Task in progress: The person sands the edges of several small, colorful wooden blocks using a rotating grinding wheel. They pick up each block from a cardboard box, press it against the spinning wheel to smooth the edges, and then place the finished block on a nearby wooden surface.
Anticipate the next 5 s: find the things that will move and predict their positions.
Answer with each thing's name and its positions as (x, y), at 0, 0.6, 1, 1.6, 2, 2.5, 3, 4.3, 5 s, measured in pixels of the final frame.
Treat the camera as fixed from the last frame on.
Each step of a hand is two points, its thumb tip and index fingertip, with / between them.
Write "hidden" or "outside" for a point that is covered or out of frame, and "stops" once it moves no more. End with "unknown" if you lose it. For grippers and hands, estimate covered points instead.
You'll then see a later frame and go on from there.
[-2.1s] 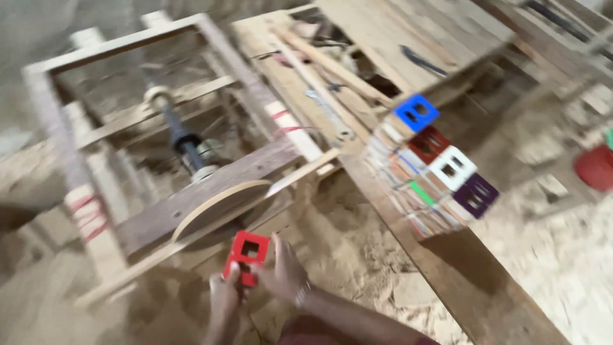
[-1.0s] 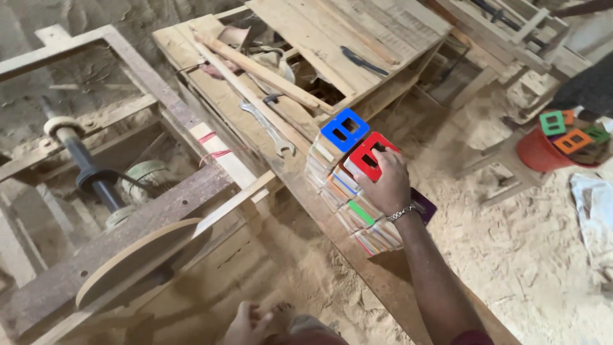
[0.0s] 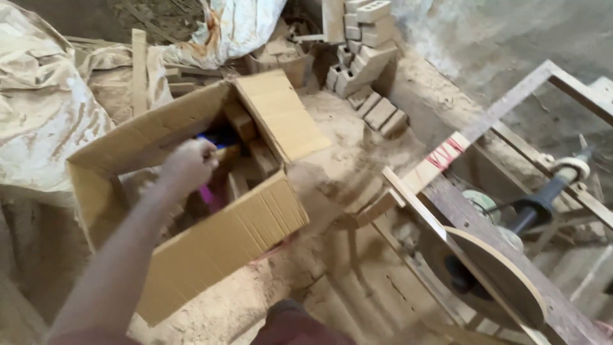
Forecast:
blue-faced wooden block: (216, 148) (209, 154) (367, 271) outside (447, 276) (464, 300) outside (476, 320) (438, 302)
left hand: (216, 158)/(214, 149) (214, 169)/(198, 155) (369, 321)/(357, 291) outside/(423, 341) (438, 276)/(440, 281) (458, 303)/(459, 313) outside (470, 312)/(463, 323) (426, 298)/(428, 301)
right hand: (388, 332)/(396, 328) outside outside/(377, 333) outside (469, 295)/(448, 298) (490, 317)/(467, 323) outside (496, 333)/(466, 331) (460, 320)/(442, 321)

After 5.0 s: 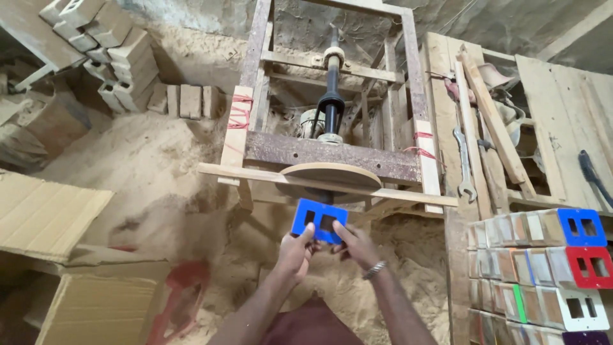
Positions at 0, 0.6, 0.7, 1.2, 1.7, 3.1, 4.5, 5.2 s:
blue-faced wooden block: (319, 221) (317, 197) (327, 199) (363, 204) (326, 240) (354, 245) (318, 201) (321, 202)
left hand: (311, 225)/(314, 226) (315, 202)/(318, 205) (324, 204)/(328, 210) (362, 206)/(366, 214) (321, 238)/(319, 239) (350, 236)/(351, 239) (311, 186)/(314, 202) (302, 207)/(309, 217)
right hand: (338, 222)/(331, 232) (337, 193)/(327, 211) (347, 196)/(337, 213) (383, 203)/(371, 223) (338, 234)/(335, 236) (370, 239)/(366, 249) (337, 203)/(334, 224) (337, 191)/(332, 203)

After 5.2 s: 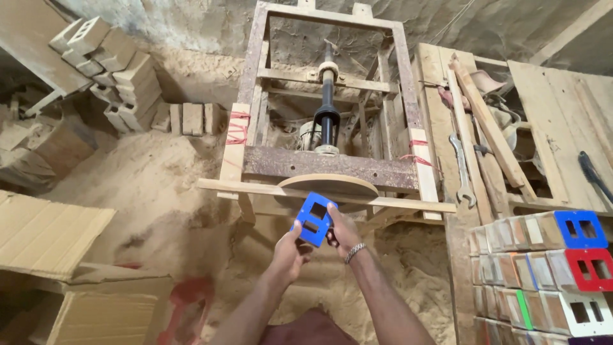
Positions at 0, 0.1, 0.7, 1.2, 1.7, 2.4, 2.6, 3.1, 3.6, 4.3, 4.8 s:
blue-faced wooden block: (315, 218) (317, 217) (304, 216) (305, 214) (328, 225) (315, 214) (321, 214) (317, 244) (316, 216) (313, 210) (312, 206)
left hand: (297, 225)/(305, 234) (299, 220)/(312, 229) (291, 205)/(297, 223) (295, 209)/(297, 225) (315, 226)/(319, 238) (307, 200)/(312, 218) (308, 205)/(318, 217) (313, 221)/(317, 225) (301, 222)/(313, 231) (301, 204)/(306, 220) (302, 201)/(302, 211)
right hand: (331, 207)/(327, 219) (331, 202)/(328, 217) (325, 210)/(319, 222) (326, 213)/(323, 223) (348, 218)/(335, 233) (334, 216)/(320, 225) (337, 204)/(327, 221) (333, 227)/(326, 233) (332, 203)/(327, 214) stops

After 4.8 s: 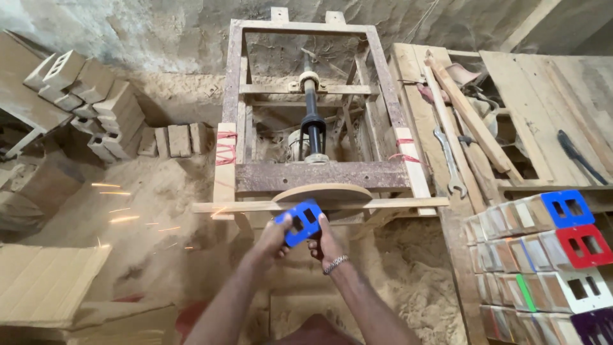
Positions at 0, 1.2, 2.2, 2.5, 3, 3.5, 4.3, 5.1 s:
blue-faced wooden block: (300, 222) (489, 330) (314, 212) (324, 216) (367, 228) (530, 341) (594, 299) (594, 299)
left hand: (289, 219)/(292, 229) (457, 339)/(465, 309) (308, 214)/(311, 227) (318, 217)/(322, 229) (348, 231)/(355, 237) (399, 313)/(401, 312) (307, 308)/(304, 299) outside
right hand: (322, 217)/(312, 229) outside/(494, 340) (326, 211)/(319, 220) (337, 214)/(331, 224) (383, 234)/(376, 233) outside (435, 305)/(454, 285) (313, 289)/(317, 286)

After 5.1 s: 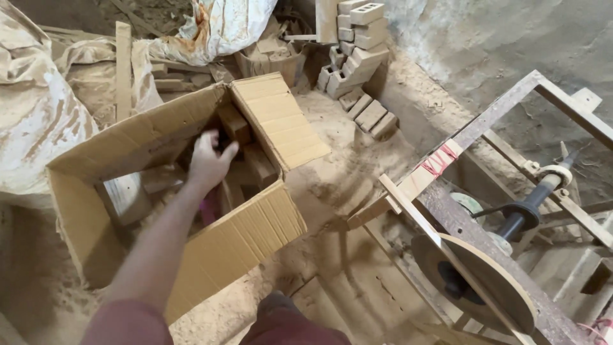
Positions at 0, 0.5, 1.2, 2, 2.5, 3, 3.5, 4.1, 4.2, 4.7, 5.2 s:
yellow-faced wooden block: hidden (216, 122) (388, 344) (427, 273) (462, 329) outside (428, 289) (456, 332) (459, 338) (419, 337) (420, 268)
left hand: (238, 148)/(217, 127) (214, 125)/(195, 115) (371, 342)/(370, 306) (413, 270)/(416, 277) (452, 324)/(451, 338) outside/(410, 344) (422, 281)/(413, 291) (448, 320)/(440, 329) (455, 331)/(445, 338) (409, 324)/(410, 329) (411, 267)/(413, 270)
right hand: (372, 322)/(373, 323) (369, 324)/(369, 326) outside (450, 294)/(426, 288) outside/(464, 344) outside (443, 298)/(418, 297) (475, 344)/(449, 337) outside outside (443, 286)/(420, 285)

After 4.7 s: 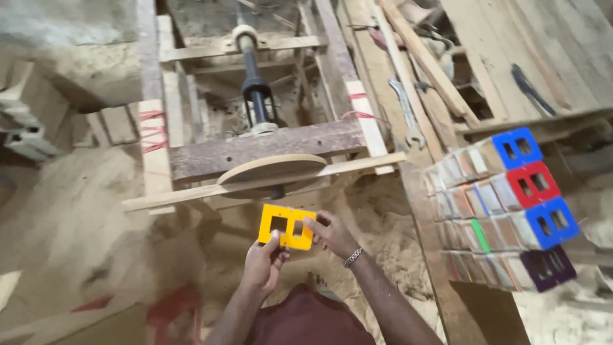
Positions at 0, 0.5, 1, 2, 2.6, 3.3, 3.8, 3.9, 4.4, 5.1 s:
yellow-faced wooden block: (287, 227) (243, 189) (289, 180) (256, 189) (290, 188) (280, 217) (268, 189) (266, 189) (263, 189) (269, 231)
left hand: (275, 231)/(281, 230) (242, 195)/(247, 193) (288, 185)/(294, 186) (245, 194)/(258, 205) (278, 189)/(288, 199) (271, 218)/(283, 220) (256, 189)/(274, 195) (253, 189)/(271, 195) (250, 188)/(267, 194) (260, 231)/(260, 215)
right hand: (303, 222)/(303, 227) (262, 180)/(256, 198) (304, 170)/(298, 184) (264, 183)/(259, 202) (299, 179)/(294, 196) (297, 205)/(297, 212) (282, 176)/(279, 190) (281, 179)/(278, 195) (280, 179)/(276, 197) (274, 226)/(281, 212)

